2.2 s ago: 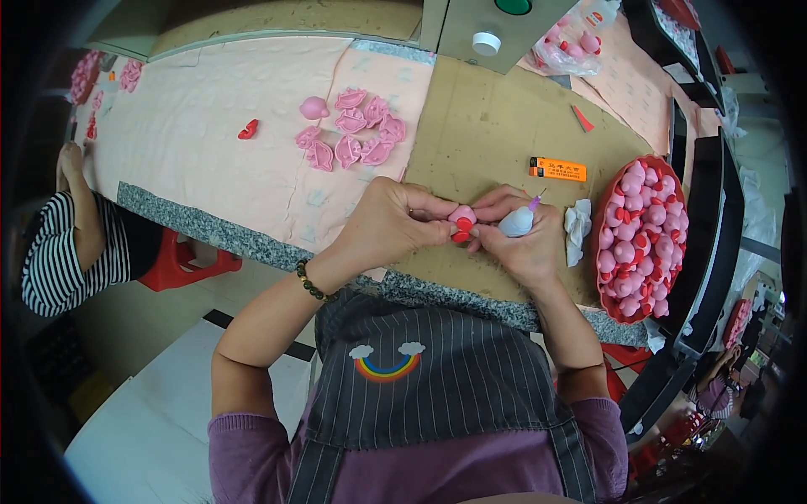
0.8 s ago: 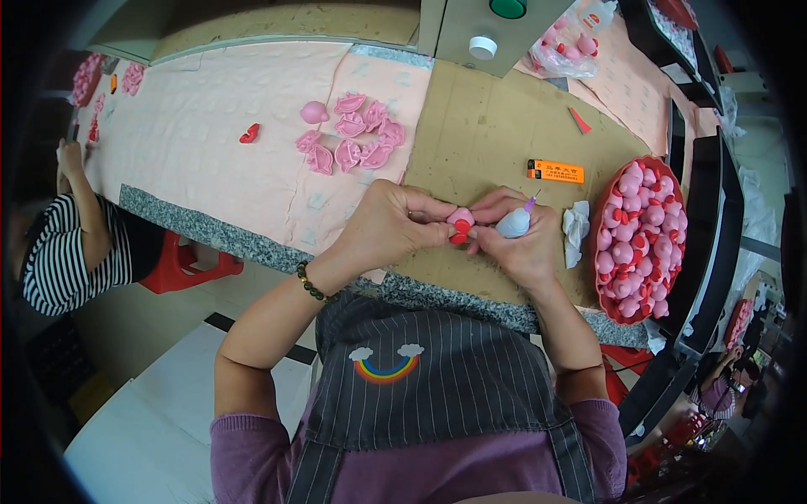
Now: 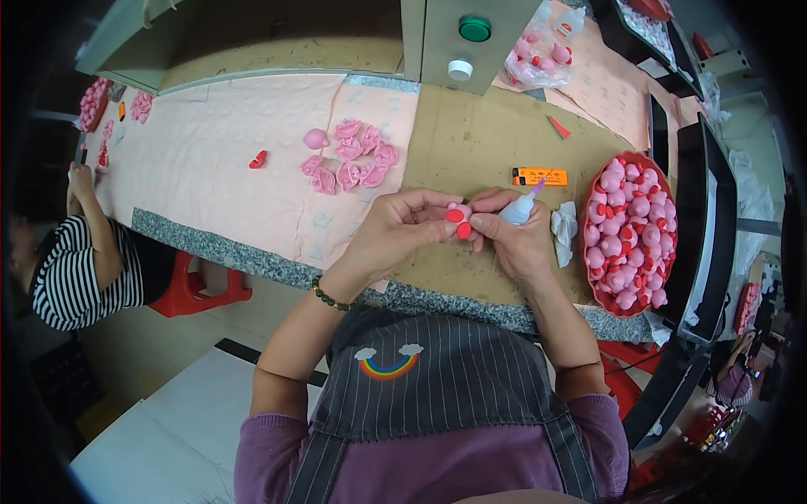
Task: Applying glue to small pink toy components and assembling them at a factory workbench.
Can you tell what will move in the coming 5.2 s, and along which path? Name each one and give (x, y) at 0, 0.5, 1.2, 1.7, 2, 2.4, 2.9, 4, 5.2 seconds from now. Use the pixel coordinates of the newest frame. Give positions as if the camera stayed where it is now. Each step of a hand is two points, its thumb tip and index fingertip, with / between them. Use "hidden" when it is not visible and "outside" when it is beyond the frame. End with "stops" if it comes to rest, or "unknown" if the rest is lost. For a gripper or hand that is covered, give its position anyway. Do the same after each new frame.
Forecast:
pink toy figure with red feet: (459, 219) (468, 226) (466, 204) (471, 221) (469, 226) (461, 220) (456, 224) (461, 226) (459, 216)
small glue bottle with purple nozzle: (520, 209) (504, 242) (523, 214) (513, 226) (512, 242) (514, 235) (518, 256) (522, 255) (520, 228)
left hand: (450, 229)/(460, 203) (459, 231)/(466, 210) (461, 219)/(465, 187) (462, 229)/(464, 204) (465, 237)/(466, 216) (457, 233)/(460, 204) (450, 233)/(456, 208) (456, 232)/(459, 212) (447, 222)/(448, 202)
right hand: (472, 225)/(474, 207) (457, 249)/(473, 212) (480, 221)/(485, 193) (469, 238)/(476, 207) (462, 247)/(477, 218) (469, 239)/(479, 211) (474, 238)/(479, 230) (474, 237)/(481, 229) (477, 219)/(479, 210)

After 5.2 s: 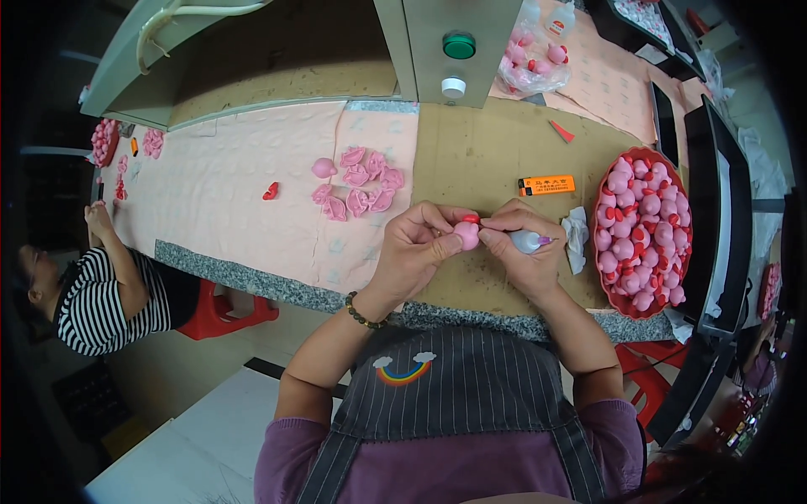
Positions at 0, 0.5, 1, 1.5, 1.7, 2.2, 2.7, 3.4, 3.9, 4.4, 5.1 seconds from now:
pink toy figure with red feet: (467, 233) (473, 237) (472, 246) (470, 248) (473, 249) (471, 251) (474, 249) (462, 251) (464, 246) (450, 230) (469, 232)
small glue bottle with purple nozzle: (527, 241) (527, 238) (524, 242) (519, 244) (521, 243) (518, 240) (520, 237) (500, 238) (498, 232) (501, 229) (527, 245)
left hand: (454, 240)/(455, 220) (464, 243)/(470, 227) (465, 249)/(471, 238) (462, 250)/(473, 237) (464, 252)/(475, 237) (462, 257)/(472, 241) (465, 255)/(475, 239) (446, 253)/(458, 238) (447, 248)/(457, 234) (437, 219)/(445, 207) (466, 245)/(471, 213)
right hand: (485, 235)/(486, 226) (487, 241)/(484, 236) (483, 250)/(485, 246) (480, 252)/(482, 246) (482, 253)/(486, 249) (481, 253)/(486, 255) (484, 250)/(489, 251) (470, 252)/(478, 257) (467, 250)/(480, 254) (469, 236)/(467, 227) (491, 238)/(491, 228)

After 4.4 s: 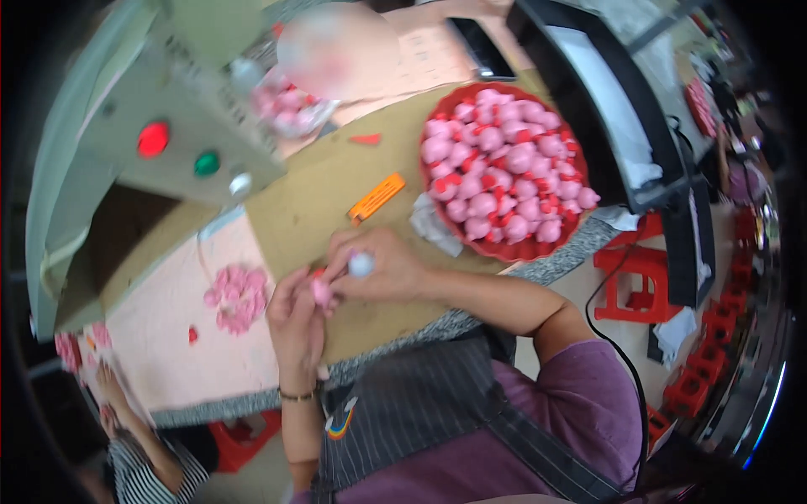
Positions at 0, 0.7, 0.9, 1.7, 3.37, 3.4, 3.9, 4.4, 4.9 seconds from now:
pink toy figure with red feet: (320, 291) (334, 284) (337, 287) (340, 288) (344, 293) (344, 293) (346, 292) (343, 290) (346, 285)
small glue bottle with purple nozzle: (361, 265) (386, 267) (389, 278) (388, 284) (375, 290) (376, 292) (378, 292) (366, 280) (371, 280)
left hand: (307, 287)/(309, 272) (340, 295)/(328, 266) (347, 300)/(334, 267) (353, 299)/(340, 271) (342, 301)/(336, 286) (343, 302)/(337, 289) (346, 300)/(339, 290) (330, 290)/(330, 259) (344, 296)/(337, 259)
right hand: (336, 288)/(328, 282) (354, 278)/(346, 272) (357, 285)/(350, 281) (360, 288)/(355, 285) (351, 306)/(331, 276) (353, 306)/(332, 277) (358, 302)/(336, 276) (346, 313)/(324, 265) (351, 311)/(330, 273)

